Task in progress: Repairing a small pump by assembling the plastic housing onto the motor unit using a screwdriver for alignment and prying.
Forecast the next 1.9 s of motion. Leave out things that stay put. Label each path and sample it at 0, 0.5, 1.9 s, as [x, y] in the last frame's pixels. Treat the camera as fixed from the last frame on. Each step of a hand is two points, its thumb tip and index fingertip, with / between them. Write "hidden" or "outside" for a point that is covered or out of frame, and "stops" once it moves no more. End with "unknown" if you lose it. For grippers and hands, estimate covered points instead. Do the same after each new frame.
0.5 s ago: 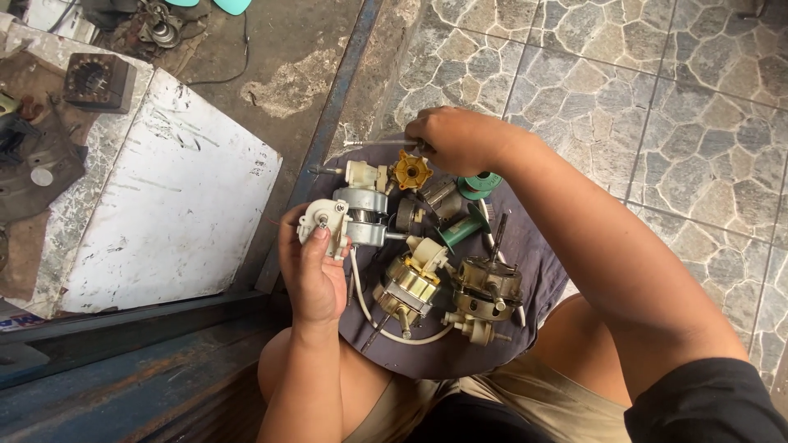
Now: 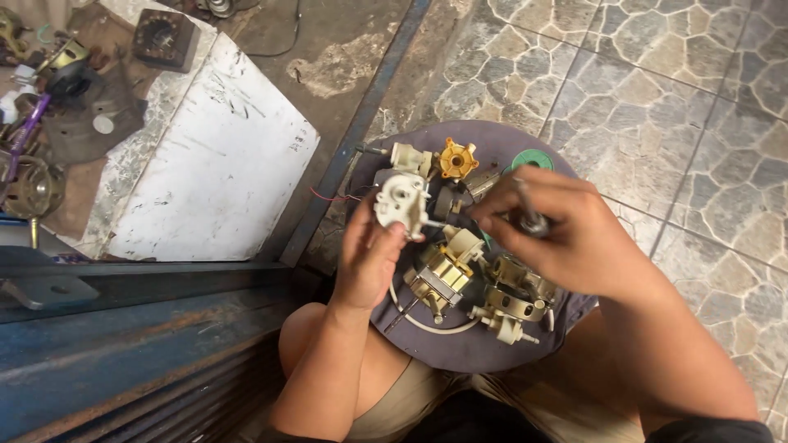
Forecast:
white plastic housing: [401, 204] [437, 219] [439, 228]
metal screwdriver: [528, 212] [568, 235] [518, 269]
left hand: [399, 232]/[397, 183] [454, 263]/[420, 200] [457, 268]/[415, 215]
right hand: [487, 228]/[482, 228] [509, 257]/[507, 246] [510, 249]/[491, 231]

